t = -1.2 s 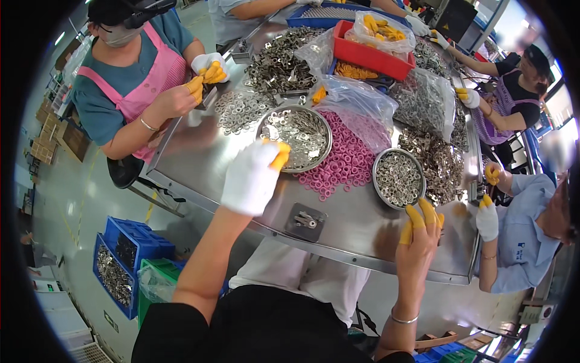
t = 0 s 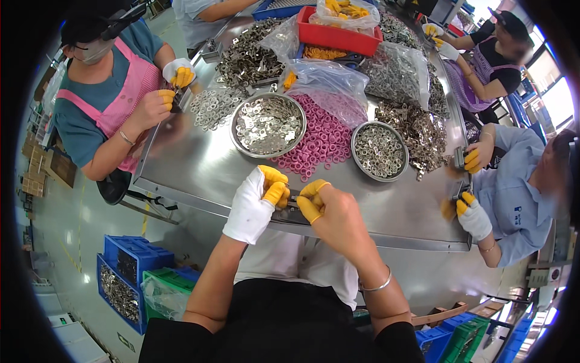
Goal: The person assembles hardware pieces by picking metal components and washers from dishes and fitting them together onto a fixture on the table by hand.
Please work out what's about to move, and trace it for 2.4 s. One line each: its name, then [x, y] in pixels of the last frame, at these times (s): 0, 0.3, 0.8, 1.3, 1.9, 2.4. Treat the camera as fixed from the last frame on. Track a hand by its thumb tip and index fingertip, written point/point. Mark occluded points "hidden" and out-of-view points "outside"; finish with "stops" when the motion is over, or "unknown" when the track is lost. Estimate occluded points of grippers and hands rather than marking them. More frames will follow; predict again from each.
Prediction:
dark square fixture with metal parts: [292, 209] [292, 209] [292, 209] [297, 206] [427, 204] [427, 204]
dark square fixture with metal parts: [178, 98] [178, 98] [178, 98] [215, 182] [268, 199] [268, 199]
left hand: [282, 192]/[286, 181] [284, 194]/[285, 184] [293, 201]/[303, 190] [206, 167]/[207, 157] [274, 128]/[273, 123] [268, 119]/[269, 117]
right hand: [311, 206]/[312, 198] [331, 184]/[332, 174] [315, 211]/[316, 198] [308, 217]/[307, 201] [382, 194]/[384, 182] [387, 169]/[388, 164]

